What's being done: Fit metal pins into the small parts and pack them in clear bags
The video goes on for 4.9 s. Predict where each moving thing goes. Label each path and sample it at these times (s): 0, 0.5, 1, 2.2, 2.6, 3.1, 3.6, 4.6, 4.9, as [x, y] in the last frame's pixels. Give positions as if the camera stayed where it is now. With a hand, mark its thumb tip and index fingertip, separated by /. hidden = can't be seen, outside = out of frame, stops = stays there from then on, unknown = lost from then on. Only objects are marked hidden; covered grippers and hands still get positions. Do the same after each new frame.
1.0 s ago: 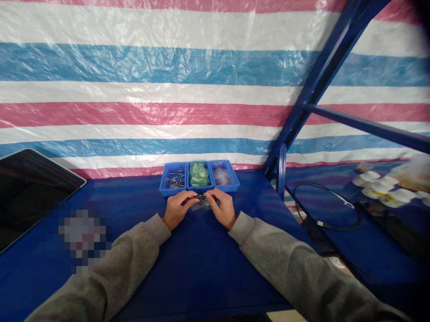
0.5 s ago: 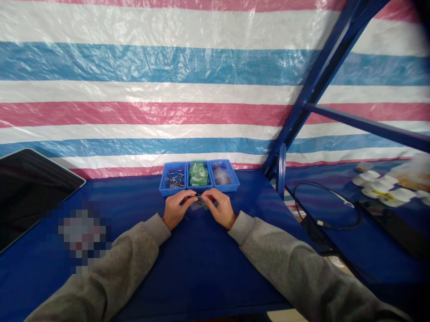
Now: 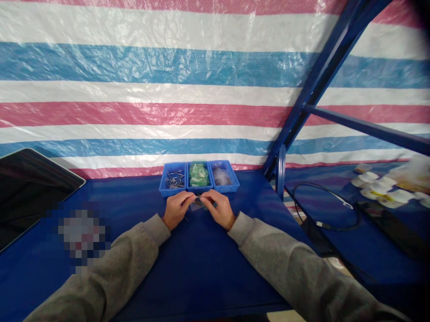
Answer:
left hand: [194, 198]/[196, 200] [195, 199]/[197, 199] [193, 197]/[195, 201] [192, 197]/[193, 206] [192, 197]/[192, 207] [194, 200]/[192, 210] [193, 198]/[196, 198] [193, 199]/[195, 203] [193, 199]/[192, 209]

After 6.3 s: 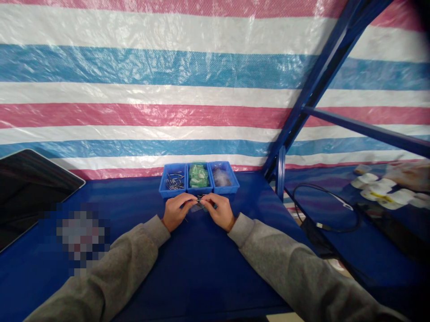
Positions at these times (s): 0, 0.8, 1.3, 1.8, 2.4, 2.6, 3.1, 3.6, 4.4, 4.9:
left hand: [195, 202]/[197, 200] [197, 203]/[199, 199] [198, 203]/[200, 200] [198, 205]/[201, 202] [196, 204]/[200, 203] [196, 204]/[200, 202] [195, 203]/[199, 204] [193, 204]/[199, 204] [192, 206]/[199, 210] [197, 202]/[200, 201]

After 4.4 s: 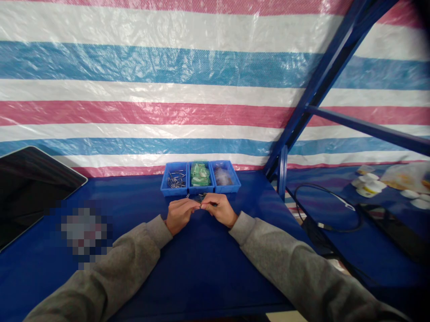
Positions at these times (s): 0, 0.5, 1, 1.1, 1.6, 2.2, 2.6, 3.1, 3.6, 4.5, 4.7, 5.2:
thin metal pin: [201, 205] [202, 198] [201, 198] [201, 198] [190, 187] [182, 177] hidden hidden hidden hidden hidden hidden
thin metal pin: hidden hidden hidden hidden [185, 214] [185, 214] [185, 214] [195, 211] [209, 216] [209, 216] [209, 212] [202, 206]
left hand: [193, 205]/[201, 208] [198, 201]/[201, 200] [199, 201]/[201, 199] [200, 202]/[202, 199] [191, 189]/[193, 186] [182, 180]/[184, 176] [191, 199]/[191, 198] [186, 204]/[189, 206] [199, 218]/[194, 210] [199, 203]/[198, 203] [195, 198]/[194, 200] [189, 194]/[197, 194]
right hand: [201, 206]/[201, 209] [204, 200]/[202, 201] [205, 198]/[203, 201] [205, 199]/[203, 202] [206, 197]/[202, 200] [205, 198]/[201, 200] [206, 197]/[202, 200] [207, 196]/[203, 198] [209, 194]/[204, 197] [211, 196]/[210, 200] [209, 211]/[213, 209] [206, 210]/[206, 210]

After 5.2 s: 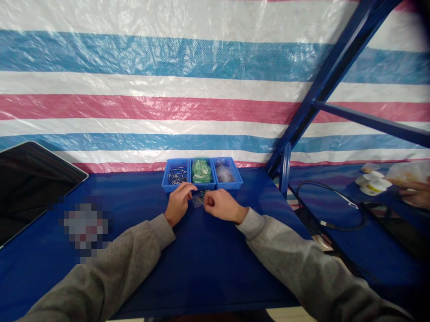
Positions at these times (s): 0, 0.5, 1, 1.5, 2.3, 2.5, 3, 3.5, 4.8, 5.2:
thin metal pin: [204, 202] [203, 193] stops
left hand: [190, 190]/[198, 190] [199, 195]/[203, 192] stops
right hand: [208, 206]/[208, 207] [206, 196]/[204, 196] [207, 193]/[205, 194] [207, 194]/[204, 193] [207, 193]/[204, 193] [207, 192]/[205, 196] [209, 191]/[207, 198] [211, 190]/[207, 193] stops

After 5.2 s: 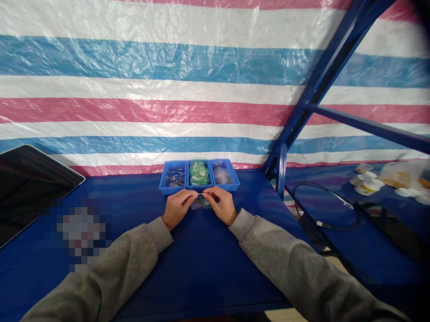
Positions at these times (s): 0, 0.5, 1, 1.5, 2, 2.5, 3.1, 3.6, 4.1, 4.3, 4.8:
thin metal pin: [200, 193] [201, 194] [201, 194] [200, 194] [199, 193] [199, 193] [199, 193] [180, 178] hidden hidden hidden
left hand: [196, 197]/[199, 196] [197, 200]/[199, 199] [196, 198]/[199, 195] [196, 197]/[197, 195] [194, 197]/[196, 194] [194, 197]/[196, 193] [193, 197]/[195, 193] [178, 180]/[179, 176] [187, 192]/[192, 190] [192, 198]/[197, 198] [191, 196]/[197, 195]
right hand: [205, 194]/[203, 195] [206, 194]/[205, 198] [206, 195]/[203, 197] [206, 195]/[204, 197] [206, 195]/[203, 196] [205, 196]/[201, 196] [205, 196]/[201, 196] [206, 195]/[203, 197] [201, 209]/[205, 197] [203, 208]/[205, 200] [205, 207]/[201, 204]

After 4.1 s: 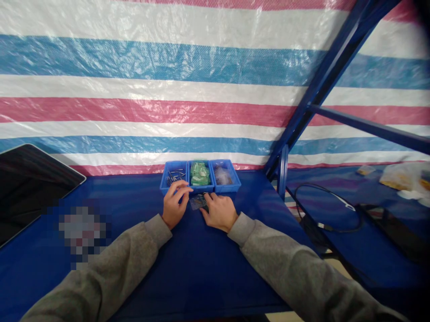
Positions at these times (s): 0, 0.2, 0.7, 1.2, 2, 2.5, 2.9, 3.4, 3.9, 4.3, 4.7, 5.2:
small clear bag with green part: [203, 201] [202, 201] [202, 197] [205, 198] [201, 199] [200, 195] [199, 193] [202, 192] [203, 191] [202, 195] stops
left hand: [188, 192]/[193, 191] [192, 198]/[198, 199] [192, 197]/[197, 196] [199, 200]/[200, 188] [196, 199]/[198, 200] [198, 197]/[196, 200] [197, 197]/[196, 198] [195, 198]/[197, 188] [195, 199]/[201, 189] [195, 197]/[199, 194] stops
right hand: [202, 209]/[206, 197] [204, 209]/[205, 201] [206, 208]/[201, 205] [215, 194]/[207, 193] [201, 202]/[201, 202] [205, 196]/[205, 201] [204, 197]/[205, 202] [207, 195]/[209, 202] [206, 195]/[209, 203] [211, 192]/[209, 193] [205, 198]/[202, 198] [205, 198]/[202, 198]

